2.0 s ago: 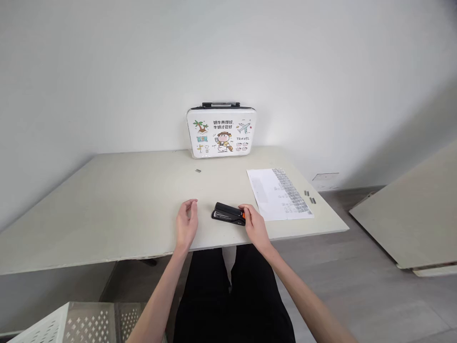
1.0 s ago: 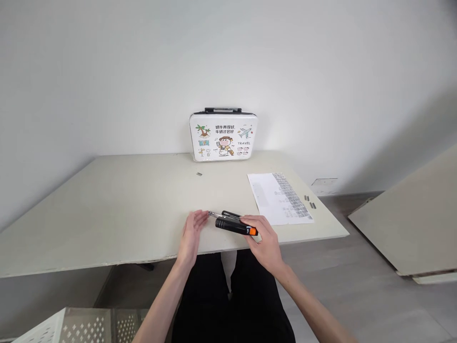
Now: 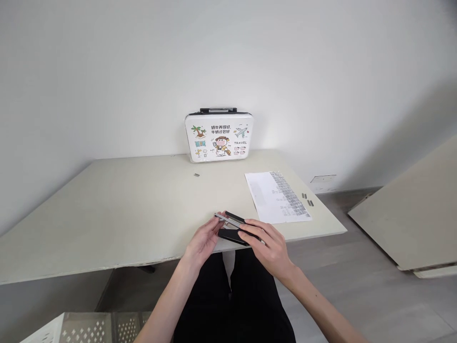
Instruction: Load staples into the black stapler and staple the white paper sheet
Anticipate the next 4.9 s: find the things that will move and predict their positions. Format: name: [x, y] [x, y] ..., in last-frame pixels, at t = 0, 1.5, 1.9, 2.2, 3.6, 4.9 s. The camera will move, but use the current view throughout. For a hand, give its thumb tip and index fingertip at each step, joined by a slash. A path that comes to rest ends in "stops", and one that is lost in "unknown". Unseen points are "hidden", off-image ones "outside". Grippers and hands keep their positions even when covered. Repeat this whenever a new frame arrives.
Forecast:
black stapler with orange button: [235, 229] [216, 202] [191, 184] [192, 181] stops
white printed paper sheet: [276, 196] [276, 196] [276, 196] [276, 196] [276, 196] [265, 203]
metal staple strip: hidden [189, 226] [188, 226] [189, 225] [314, 202] [314, 202]
left hand: [219, 218]/[224, 214] [184, 216]/[186, 211] [182, 217]/[187, 210] [181, 215]/[188, 208] [184, 213]/[189, 205] [184, 213]/[188, 207]
right hand: [250, 236]/[235, 236] [218, 205]/[221, 199] [195, 187]/[195, 181] [190, 207]/[190, 202] [321, 207]/[322, 205] [260, 226]/[260, 213]

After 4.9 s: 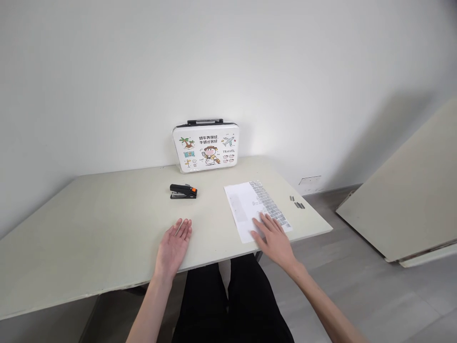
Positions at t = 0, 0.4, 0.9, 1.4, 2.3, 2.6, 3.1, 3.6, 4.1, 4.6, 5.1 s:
black stapler with orange button: [184, 191] [184, 191] [184, 191] [184, 191] [184, 191] [186, 192] [185, 192] [227, 204] [244, 216] stops
white printed paper sheet: [256, 210] [229, 238] [211, 236] [198, 244] [179, 244] [180, 240] stops
left hand: [176, 227]/[180, 220] [176, 228]/[180, 219] [193, 233]/[192, 228] [181, 235]/[181, 225] [162, 228]/[155, 214] [183, 198]/[184, 186] [185, 191]/[185, 189] [228, 204]/[224, 199] [245, 218]/[243, 213] [232, 225]/[227, 219] [223, 224]/[220, 223]
right hand: [253, 234]/[252, 221] [258, 232]/[252, 223] [243, 246]/[236, 240] [255, 210]/[253, 213] [256, 211]/[253, 215] [256, 211]/[253, 214] [256, 210]/[253, 213] [256, 209]/[253, 212] [256, 208]/[253, 210] [255, 209]/[250, 214] [247, 221]/[248, 213]

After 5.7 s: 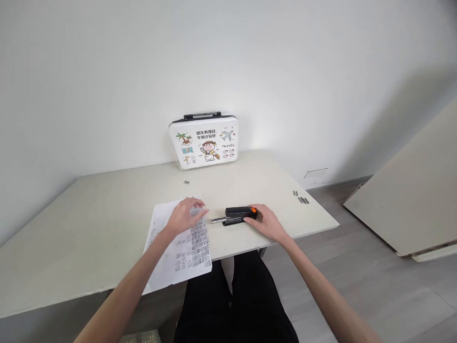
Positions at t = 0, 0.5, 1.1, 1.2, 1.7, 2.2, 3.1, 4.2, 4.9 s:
white printed paper sheet: [178, 239] [178, 239] [178, 239] [178, 239] [178, 239] [178, 239] [178, 239] [176, 240] [191, 225]
short metal staple strip: [186, 182] [186, 180] [194, 192] [199, 199] [216, 218] [216, 218] hidden hidden hidden
left hand: [206, 210]/[203, 206] [183, 184]/[188, 182] [195, 195]/[197, 190] [199, 203]/[203, 200] [211, 221]/[220, 220] [213, 221]/[218, 220] [213, 225]/[216, 222] [206, 240]/[206, 226] [217, 243]/[210, 222]

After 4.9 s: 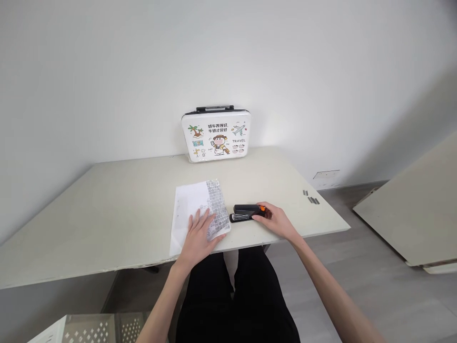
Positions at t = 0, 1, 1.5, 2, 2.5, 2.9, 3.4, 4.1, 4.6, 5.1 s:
black stapler with orange button: [248, 212] [252, 216] [248, 218] [249, 220] [247, 221] [247, 221] [250, 220] [248, 222] [248, 222] [258, 217]
white printed paper sheet: [199, 215] [208, 209] [212, 206] stops
right hand: [254, 216]/[255, 209] [257, 219]/[256, 210] [235, 196]/[234, 202] [231, 200]/[230, 205] [230, 202]/[231, 209] [231, 202]/[232, 209] [234, 199]/[232, 203] [232, 203]/[233, 212] [232, 204]/[232, 209] [232, 205]/[231, 201]

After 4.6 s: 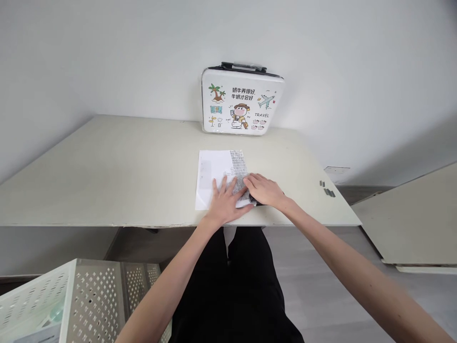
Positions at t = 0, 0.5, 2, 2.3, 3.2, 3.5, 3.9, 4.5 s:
black stapler with orange button: [260, 200] [270, 197] [285, 207] [293, 203] [296, 199] [256, 187] [237, 187] [239, 186]
white printed paper sheet: [222, 179] [222, 179] [222, 179] [223, 180] [293, 178] stops
left hand: [254, 206]/[249, 187] [254, 207]/[248, 187] [235, 204]/[233, 182] [206, 196]/[205, 181] [270, 180]/[270, 172] [223, 179]/[225, 179] [219, 184]/[223, 183] [218, 185]/[222, 184]
right hand: [246, 179]/[243, 185] [245, 181]/[243, 177] [282, 218]/[280, 207] [286, 212]/[290, 199] [299, 194]/[291, 194] [257, 179]/[250, 186] [240, 173]/[245, 191] [247, 174]/[242, 187]

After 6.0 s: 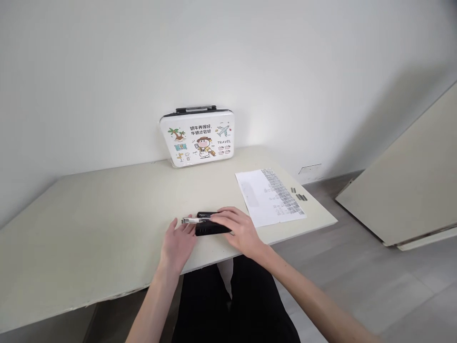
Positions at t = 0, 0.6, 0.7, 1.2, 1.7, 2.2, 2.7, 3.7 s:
black stapler with orange button: [214, 223] [224, 220] [225, 218] [195, 210] [158, 196] [162, 194] stops
short metal staple strip: hidden [186, 233] [183, 234] [170, 241] [157, 248] [179, 235] [286, 213] [305, 205]
left hand: [181, 220]/[191, 215] [187, 220]/[190, 214] [188, 220]/[189, 210] [178, 226]/[176, 216] [155, 232]/[156, 227] [172, 222]/[178, 213] [197, 220]/[199, 220] [185, 229]/[187, 231]
right hand: [221, 225]/[209, 222] [240, 222]/[218, 219] [240, 223]/[221, 214] [200, 214]/[194, 205] [164, 200]/[162, 190] [180, 242]/[177, 236] [275, 208]/[273, 204] [267, 207]/[264, 200]

